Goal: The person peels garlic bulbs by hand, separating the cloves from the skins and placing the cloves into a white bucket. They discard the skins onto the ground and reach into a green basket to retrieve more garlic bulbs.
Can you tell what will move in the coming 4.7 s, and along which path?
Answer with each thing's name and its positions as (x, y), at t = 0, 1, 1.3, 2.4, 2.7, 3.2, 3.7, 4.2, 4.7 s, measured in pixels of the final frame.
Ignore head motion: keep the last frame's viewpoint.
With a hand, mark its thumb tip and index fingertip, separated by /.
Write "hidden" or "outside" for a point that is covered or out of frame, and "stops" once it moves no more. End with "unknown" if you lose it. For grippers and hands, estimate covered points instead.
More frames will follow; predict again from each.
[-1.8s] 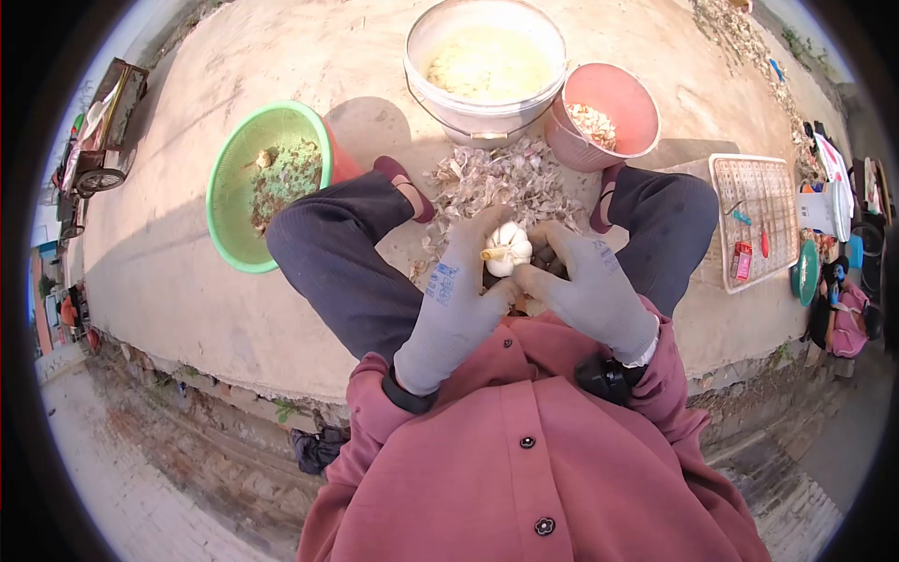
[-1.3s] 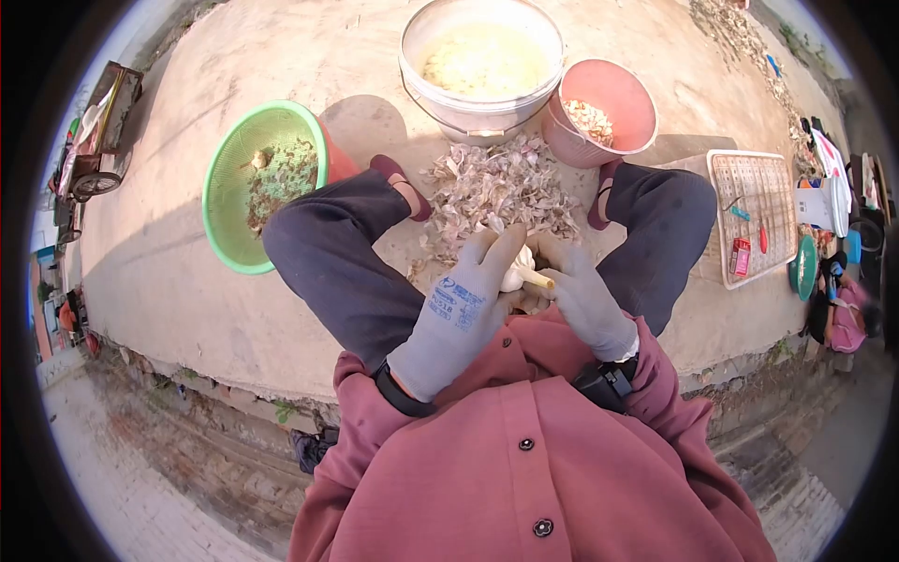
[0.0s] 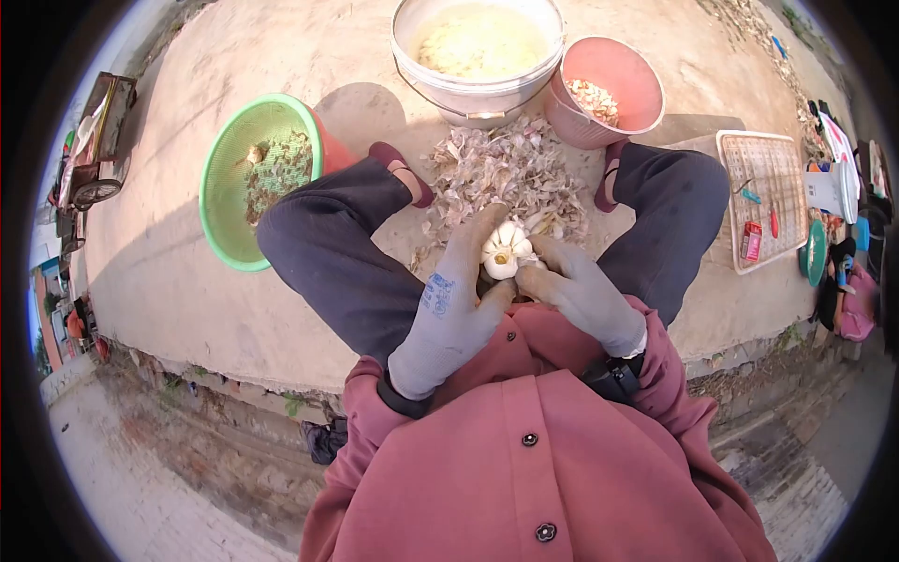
white garlic bulb: (506, 250) (475, 242) (439, 230) (475, 251) (506, 268) (510, 267) (502, 252) (512, 270) (496, 260)
left hand: (499, 285)/(495, 206) (485, 266)/(474, 213) (456, 250)/(436, 200) (492, 285)/(468, 216) (517, 298)/(507, 229) (520, 296)/(507, 229) (496, 281)/(498, 211) (494, 287)/(513, 235) (488, 280)/(505, 226)
right hand: (520, 274)/(514, 276) (504, 259)/(496, 281) (550, 212)/(502, 245) (489, 255)/(501, 250) (511, 265)/(511, 260) (529, 256)/(527, 255) (527, 242)/(522, 248) (515, 270)/(502, 266) (505, 271)/(501, 285)

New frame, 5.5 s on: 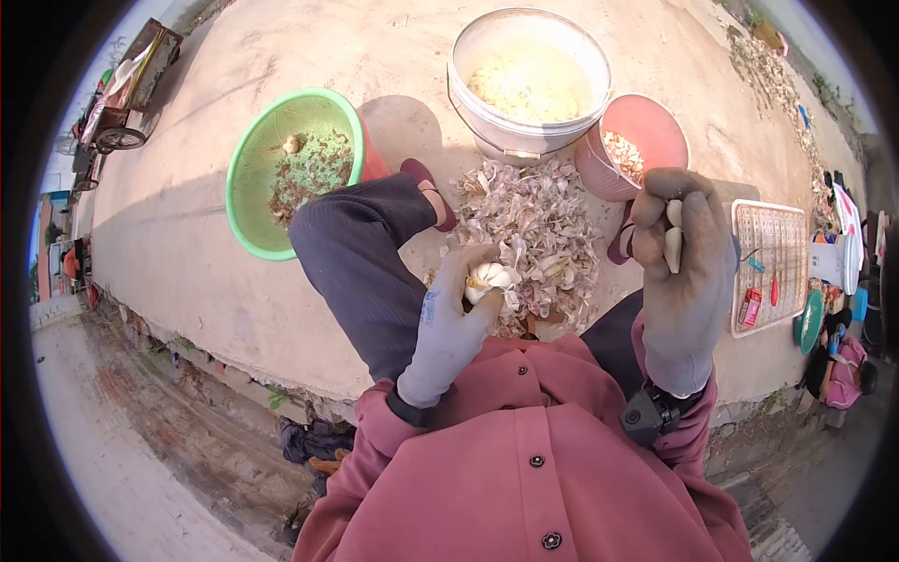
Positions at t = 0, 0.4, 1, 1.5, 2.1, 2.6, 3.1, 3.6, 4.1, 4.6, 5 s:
white garlic bulb: (487, 280) (493, 277) (530, 300) (531, 287) (535, 303) (532, 305) (538, 299) (518, 294) (495, 289) (515, 292) (541, 307)
peeled garlic cloves: hidden hidden hidden hidden hidden hidden hidden (572, 305) (632, 81) hidden hidden
left hand: (490, 297)/(491, 258) (496, 295)/(492, 248) (528, 320)/(539, 271) (527, 304)/(532, 255) (525, 322)/(536, 273) (531, 321)/(537, 280) (534, 312)/(542, 266) (512, 307)/(520, 265) (497, 305)/(495, 266) (524, 309)/(515, 269) (548, 322)/(547, 279)
right hand: (701, 194)/(653, 179) (549, 202)/(551, 195) (537, 297)/(536, 286) (560, 290)/(543, 294) (537, 313)/(537, 302) (553, 306)/(550, 305) (565, 302)/(544, 300) (575, 282)/(549, 281) (632, 61)/(612, 40) (522, 294)/(528, 273) (554, 284)/(548, 278)

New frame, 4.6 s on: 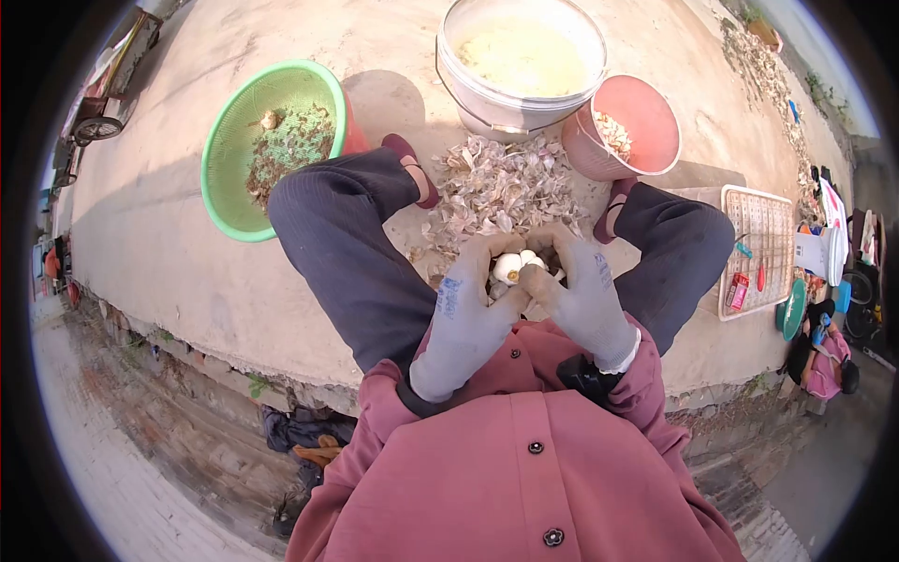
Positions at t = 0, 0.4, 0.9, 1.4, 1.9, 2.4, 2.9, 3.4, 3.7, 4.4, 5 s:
white garlic bulb: (513, 268) (541, 284) (529, 277) (530, 285) (541, 293) (544, 294) (540, 280) (484, 263) (476, 256) (523, 273) (479, 275)
peeled garlic cloves: hidden hidden hidden hidden hidden hidden hidden (570, 228) (551, 215) (565, 240) (576, 259)
left hand: (522, 286)/(513, 243) (548, 300)/(548, 254) (530, 295)/(528, 252) (518, 299)/(540, 252) (541, 314)/(547, 262) (546, 314)/(552, 267) (522, 295)/(533, 248) (479, 279)/(478, 241) (475, 270)/(471, 235) (524, 285)/(520, 271) (488, 243)/(493, 251)
right hand: (522, 270)/(526, 248) (556, 260)/(547, 254) (551, 273)/(545, 266) (609, 256)/(591, 255) (550, 276)/(543, 282) (560, 263)/(551, 278) (591, 252)/(561, 265) (598, 196)/(554, 203) (580, 194)/(535, 185) (532, 283)/(524, 225) (575, 241)/(544, 231)

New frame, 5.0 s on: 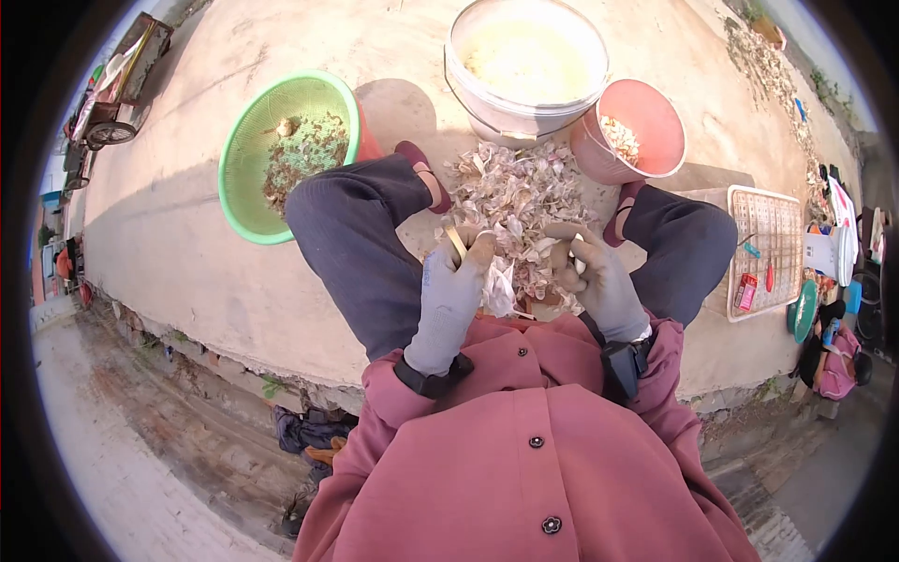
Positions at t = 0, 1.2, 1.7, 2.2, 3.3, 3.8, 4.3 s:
white garlic bulb: (486, 274) (544, 281) (544, 260) (534, 252) (540, 253) (528, 259) (542, 276)
left hand: (494, 244)/(500, 252) (551, 296)/(546, 273) (544, 273)/(538, 232) (536, 267)/(534, 222) (539, 282)/(533, 256) (541, 281)/(536, 247) (540, 296)/(546, 218)
right hand: (578, 241)/(548, 232) (556, 228)/(544, 254) (633, 198)/(609, 224) (547, 268)/(557, 242) (561, 283)/(568, 269) (545, 321)/(545, 304) (557, 279)/(560, 245)

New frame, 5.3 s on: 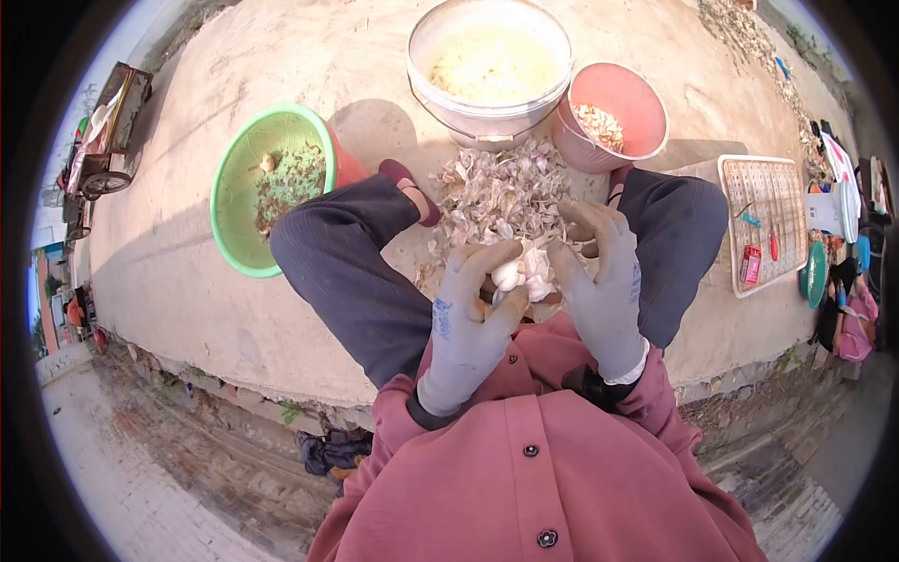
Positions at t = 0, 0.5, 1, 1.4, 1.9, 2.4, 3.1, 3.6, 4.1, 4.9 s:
white garlic bulb: (518, 273) (512, 284) (518, 289) (518, 291) (508, 275) (525, 294) (498, 275) (505, 281) (499, 278) (497, 279)
left hand: (514, 296)/(510, 248) (516, 306)/(512, 264) (511, 311)/(521, 264) (516, 308)/(526, 269) (508, 296)/(501, 258) (512, 306)/(516, 270) (497, 290)/(490, 256) (498, 293)/(495, 259) stops
right hand: (563, 241)/(571, 210) (533, 293)/(533, 265) (528, 303)/(522, 258) (527, 295)/(523, 277) (529, 287)/(524, 253) (531, 305)/(523, 278) (512, 287)/(509, 266) (520, 284)/(508, 274) (522, 275)/(509, 273) (506, 287)/(493, 265)

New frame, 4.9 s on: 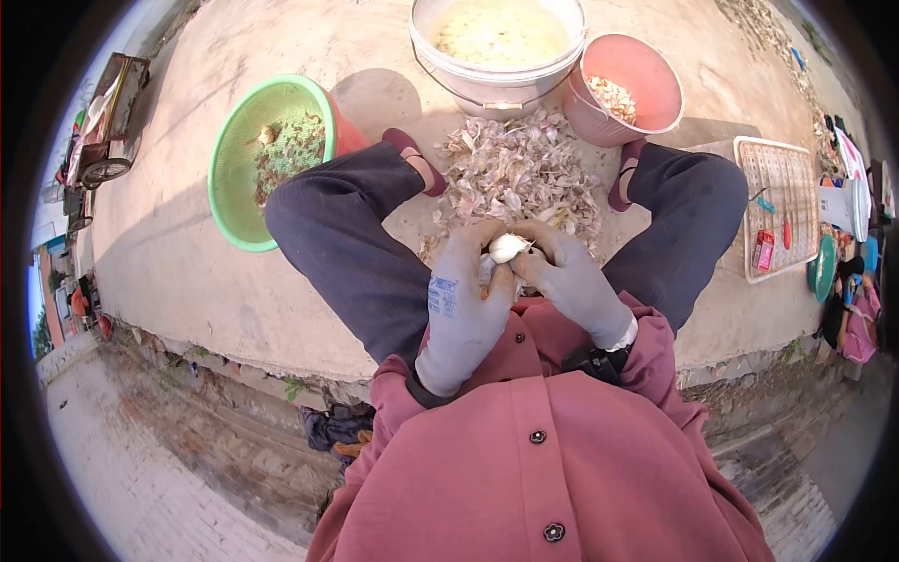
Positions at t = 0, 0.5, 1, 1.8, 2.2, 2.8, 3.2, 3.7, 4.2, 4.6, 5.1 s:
white garlic bulb: (506, 250) (509, 259) (481, 248) (491, 278) (490, 274) (499, 279) (498, 285) (503, 277) (508, 266) (513, 276) (515, 284)
peeled garlic cloves: hidden hidden (561, 226) (513, 225) (492, 233) (490, 228) (507, 222) hidden hidden hidden hidden
left hand: (500, 268)/(499, 230) (499, 271)/(498, 236) (478, 258)/(476, 225) (494, 263)/(482, 241) (502, 261)/(485, 246) (512, 264)/(496, 252) (504, 272)/(497, 255) (487, 256)/(489, 246) (507, 264)/(504, 251) (504, 268)/(499, 259) (507, 272)/(513, 265)
right hand: (515, 259)/(501, 235) (541, 264)/(521, 242) (588, 204)/(546, 192) (525, 213)/(501, 189) (502, 232)/(479, 200) (502, 233)/(476, 204) (525, 218)/(493, 197) (509, 243)/(501, 229) (525, 244)/(513, 237) (522, 255)/(511, 249) (533, 248)/(521, 243)

